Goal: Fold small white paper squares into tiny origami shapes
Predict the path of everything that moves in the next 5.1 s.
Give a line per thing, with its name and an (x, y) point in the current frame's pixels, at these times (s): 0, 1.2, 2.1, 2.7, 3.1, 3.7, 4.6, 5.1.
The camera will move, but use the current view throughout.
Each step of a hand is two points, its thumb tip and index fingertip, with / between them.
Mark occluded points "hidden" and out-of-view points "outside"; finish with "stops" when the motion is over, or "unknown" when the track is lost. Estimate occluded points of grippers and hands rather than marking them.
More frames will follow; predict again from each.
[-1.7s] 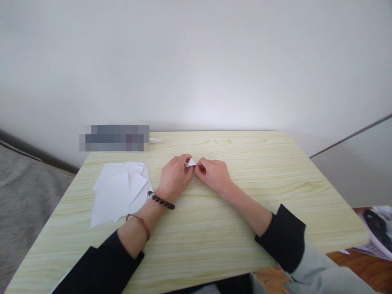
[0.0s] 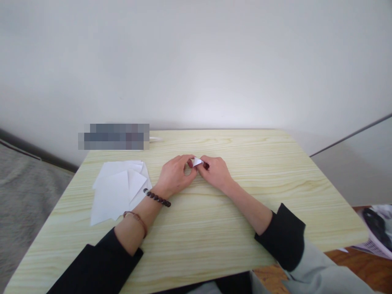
left hand: (194, 168)/(196, 160) (193, 165)/(194, 163) (192, 166)/(198, 157) (196, 168)/(198, 157) (189, 165)/(194, 157) (190, 163)/(194, 155) (192, 157)/(194, 164) (194, 157)/(195, 162)
right hand: (198, 164)/(198, 169) (197, 166)/(202, 173) (198, 161)/(204, 171) (198, 162)/(203, 171) (196, 164)/(197, 169) (198, 161)/(194, 159) (202, 160)/(194, 161) (201, 161)/(196, 157)

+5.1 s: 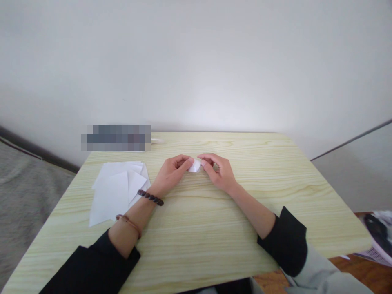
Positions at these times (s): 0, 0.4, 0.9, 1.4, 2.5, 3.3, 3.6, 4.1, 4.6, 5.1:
small folded white paper: (195, 166) (195, 168) (195, 168) (196, 168) (195, 165) (196, 162) (196, 162) (195, 159) (194, 154) (195, 147)
left hand: (195, 159)/(196, 164) (196, 161)/(196, 163) (195, 161)/(197, 162) (196, 163)/(196, 163) (196, 163)/(195, 165) (194, 160)/(193, 166) (193, 160)/(192, 165) (193, 157)/(192, 161) (192, 152)/(192, 156) (195, 146)/(193, 147)
right hand: (202, 163)/(197, 159) (198, 165)/(197, 168) (194, 170)/(201, 175) (193, 171)/(203, 177) (198, 164)/(206, 176) (200, 161)/(205, 175) (198, 161)/(199, 172) (198, 160)/(198, 170) (197, 152)/(204, 164) (199, 144)/(199, 152)

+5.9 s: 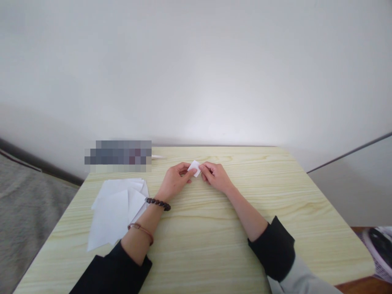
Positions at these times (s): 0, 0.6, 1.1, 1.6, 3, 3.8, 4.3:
left hand: (199, 171)/(197, 170) (196, 171)/(193, 162) (194, 170)/(193, 172) (193, 169)/(190, 162) (190, 172)/(192, 170) stops
right hand: (199, 167)/(203, 178) (200, 167)/(201, 177) (199, 169)/(204, 178) (199, 167)/(199, 175) (200, 173)/(195, 167) (197, 170)/(197, 173) (197, 168)/(199, 171)

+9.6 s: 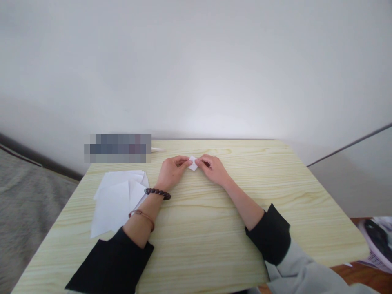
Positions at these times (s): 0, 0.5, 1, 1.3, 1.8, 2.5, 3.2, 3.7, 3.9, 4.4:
small folded white paper: (193, 163) (193, 166) (193, 164) (192, 163) (192, 157) (192, 160) (192, 160) (194, 157) (194, 155) (192, 161)
left hand: (192, 162)/(192, 161) (195, 163)/(193, 164) (191, 161)/(192, 157) (194, 162)/(190, 158) (191, 158)/(187, 155) (193, 163)/(191, 165) (192, 161)/(192, 162) (190, 160)/(190, 164) (190, 159)/(190, 160) (191, 160)/(191, 160)
right hand: (196, 161)/(195, 166) (195, 163)/(196, 170) (196, 160)/(195, 159) (196, 160)/(197, 161) (197, 159)/(197, 163) (195, 164)/(197, 169) (193, 166)/(197, 170) (194, 164)/(195, 168) (197, 158)/(196, 158) (197, 159)/(195, 164)

